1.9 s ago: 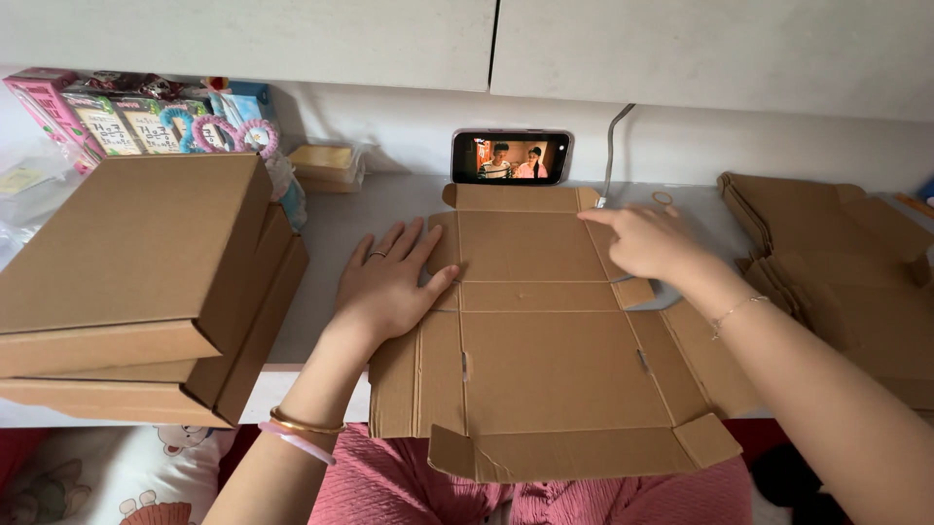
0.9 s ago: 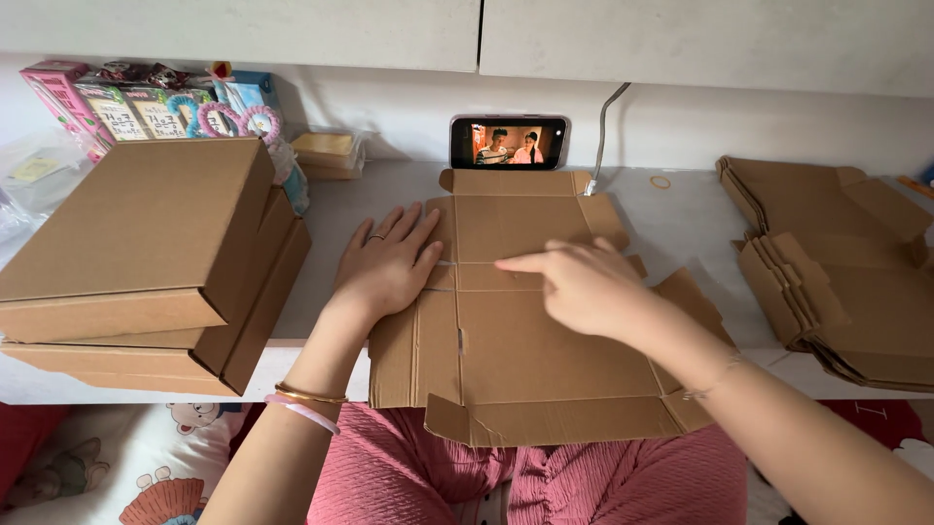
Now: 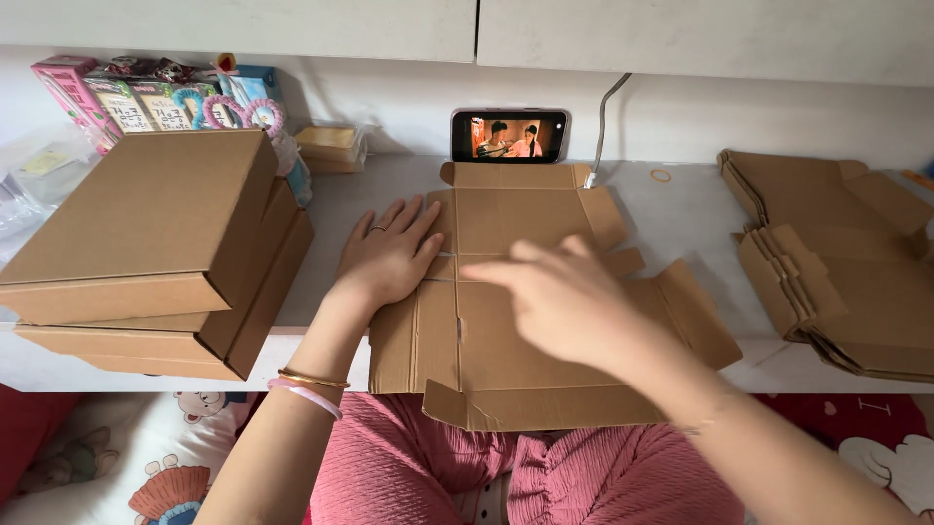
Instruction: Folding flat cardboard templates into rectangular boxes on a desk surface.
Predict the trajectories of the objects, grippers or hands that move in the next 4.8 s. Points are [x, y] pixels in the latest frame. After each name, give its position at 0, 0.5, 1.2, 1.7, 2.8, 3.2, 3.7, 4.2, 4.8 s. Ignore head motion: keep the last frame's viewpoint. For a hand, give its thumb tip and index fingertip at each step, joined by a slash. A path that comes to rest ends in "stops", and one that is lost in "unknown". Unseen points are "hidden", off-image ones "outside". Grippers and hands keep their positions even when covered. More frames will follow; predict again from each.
left hand: [438, 237]/[435, 208] [437, 233]/[435, 206] [436, 235]/[435, 205] [435, 235]/[435, 204] [435, 234]/[429, 192] [495, 230]/[453, 207] [488, 220]/[437, 191] [493, 208]/[439, 196] [485, 228]/[445, 226]
right hand: [530, 300]/[469, 277] [566, 309]/[505, 292] [635, 328]/[572, 290] [569, 423]/[505, 391] [668, 306]/[624, 280] [559, 216]/[553, 198] [562, 203]/[563, 195] [572, 197]/[564, 182] [603, 217]/[578, 220]

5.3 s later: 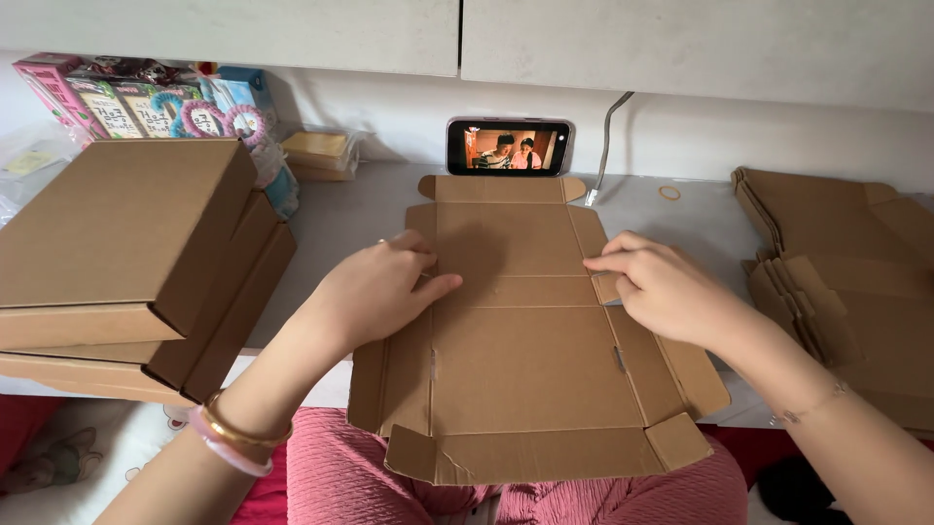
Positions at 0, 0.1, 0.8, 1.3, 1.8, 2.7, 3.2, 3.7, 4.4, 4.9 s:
left hand: [455, 280]/[430, 269] [453, 272]/[431, 259] [454, 216]/[435, 208] [474, 363]/[441, 302] [467, 358]/[431, 304] [465, 417]/[430, 356] [483, 478]/[421, 407] [486, 379]/[424, 364] [465, 394]/[432, 324] [393, 445]/[379, 403]
right hand: [629, 279]/[594, 274] [621, 270]/[590, 265] [596, 229]/[567, 217] [641, 331]/[602, 302] [636, 333]/[599, 293] [669, 359]/[635, 312] [657, 445]/[629, 412] [625, 353]/[615, 364] [653, 360]/[623, 334] [717, 435]/[669, 405]

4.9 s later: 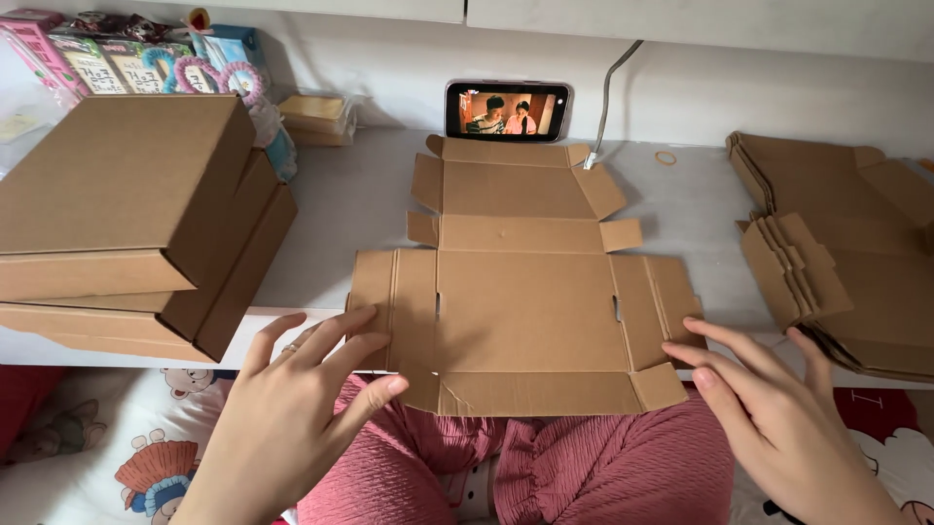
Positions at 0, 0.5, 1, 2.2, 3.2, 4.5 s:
flat brown cardboard box template: [524, 268] [519, 268] [517, 267] [519, 273] [520, 277] [578, 390]
left hand: [400, 385]/[385, 350] [412, 313]/[394, 293] [401, 275]/[396, 262] [383, 305]/[380, 266] [471, 404]/[428, 403] [408, 379]/[297, 285]
right hand: [708, 372]/[663, 349] [678, 313]/[648, 296] [650, 267]/[631, 256] [650, 418]/[628, 374] [636, 400]/[650, 398] [894, 409]/[849, 377]

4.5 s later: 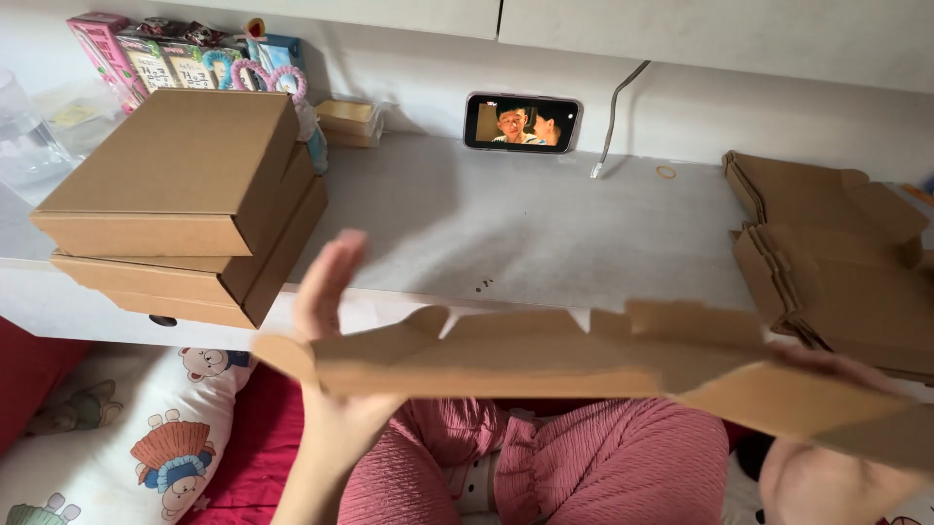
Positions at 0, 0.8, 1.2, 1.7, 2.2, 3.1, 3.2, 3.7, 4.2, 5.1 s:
flat brown cardboard box template: [584, 362] [540, 313] [531, 289] [527, 253] [527, 243] stops
left hand: [435, 345]/[346, 257] [403, 293]/[361, 308] [404, 266]/[363, 239] [409, 236]/[369, 215] [412, 224]/[374, 208] [576, 285]/[522, 219] [571, 283]/[518, 221] [480, 266]/[429, 211] [591, 234]/[544, 168] [476, 233]/[418, 189]
right hand: [861, 389]/[824, 365] [686, 360]/[705, 316] [664, 320]/[666, 290] [643, 289]/[653, 260] [637, 283]/[649, 251] [534, 287]/[531, 230] [545, 281]/[543, 227] [622, 278]/[619, 239] [547, 242]/[551, 191] [617, 241]/[624, 208]

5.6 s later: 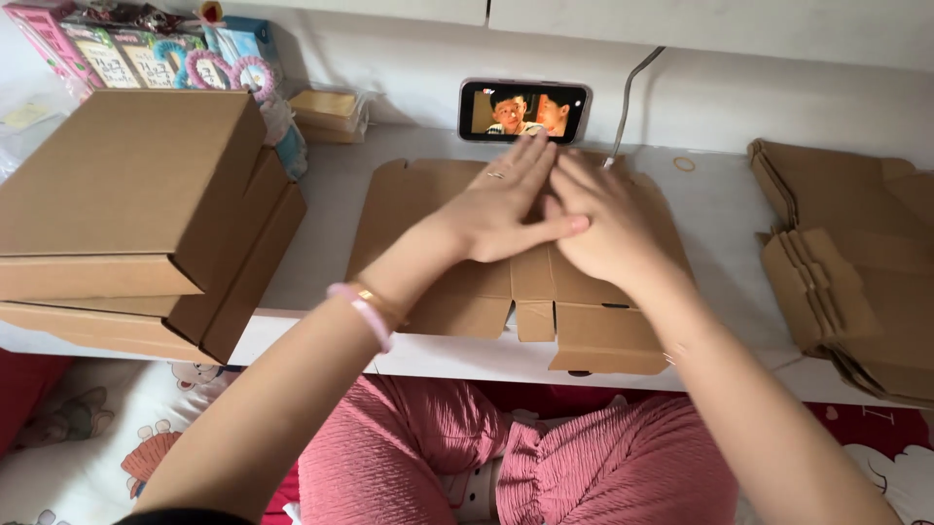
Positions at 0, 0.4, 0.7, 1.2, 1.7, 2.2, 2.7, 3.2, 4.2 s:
smartphone in a pink case: [522, 111] [522, 111] [522, 111] [522, 111] [522, 111] [538, 136] [541, 139] [531, 116] [510, 116]
left hand: [583, 224]/[541, 151] [558, 225]/[519, 174] [529, 222]/[486, 169] [516, 211]/[468, 162] [467, 197]/[453, 158] [502, 164]/[506, 162] [505, 155]/[506, 159] [499, 108]/[498, 108] [493, 91]/[491, 92]
right hand: [554, 205]/[544, 154] [527, 206]/[540, 167] [540, 204]/[552, 172] [545, 199]/[561, 175] [546, 200]/[561, 175] [540, 197]/[558, 178] [543, 198]/[558, 176] [543, 200]/[559, 172] [551, 220]/[561, 192]

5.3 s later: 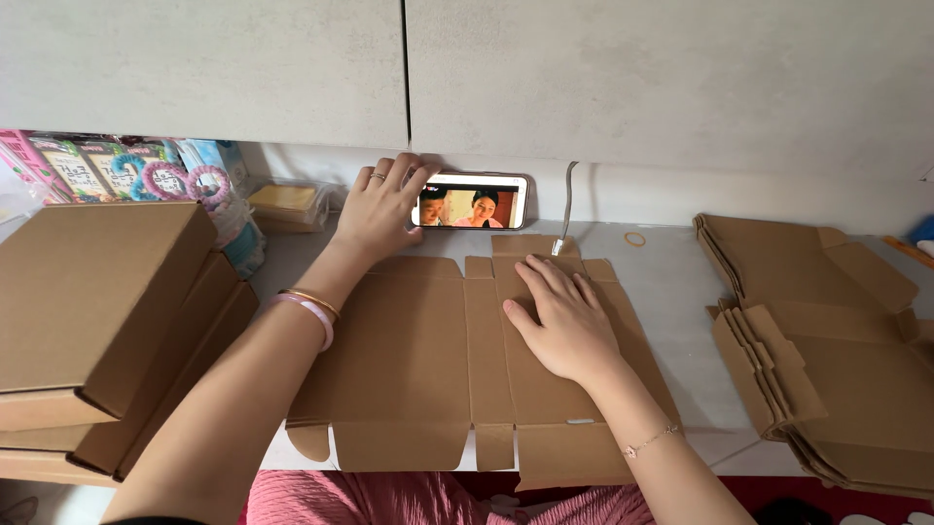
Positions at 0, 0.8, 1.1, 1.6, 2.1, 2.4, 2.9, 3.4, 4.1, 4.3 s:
left hand: [414, 230]/[425, 174] [454, 200]/[431, 169] [475, 210]/[447, 170] [483, 210]/[473, 172] [489, 196]/[473, 173] [468, 191]/[457, 170] [453, 205]/[456, 171] [457, 213]/[457, 171] [452, 214]/[448, 170] [465, 237]/[464, 203]

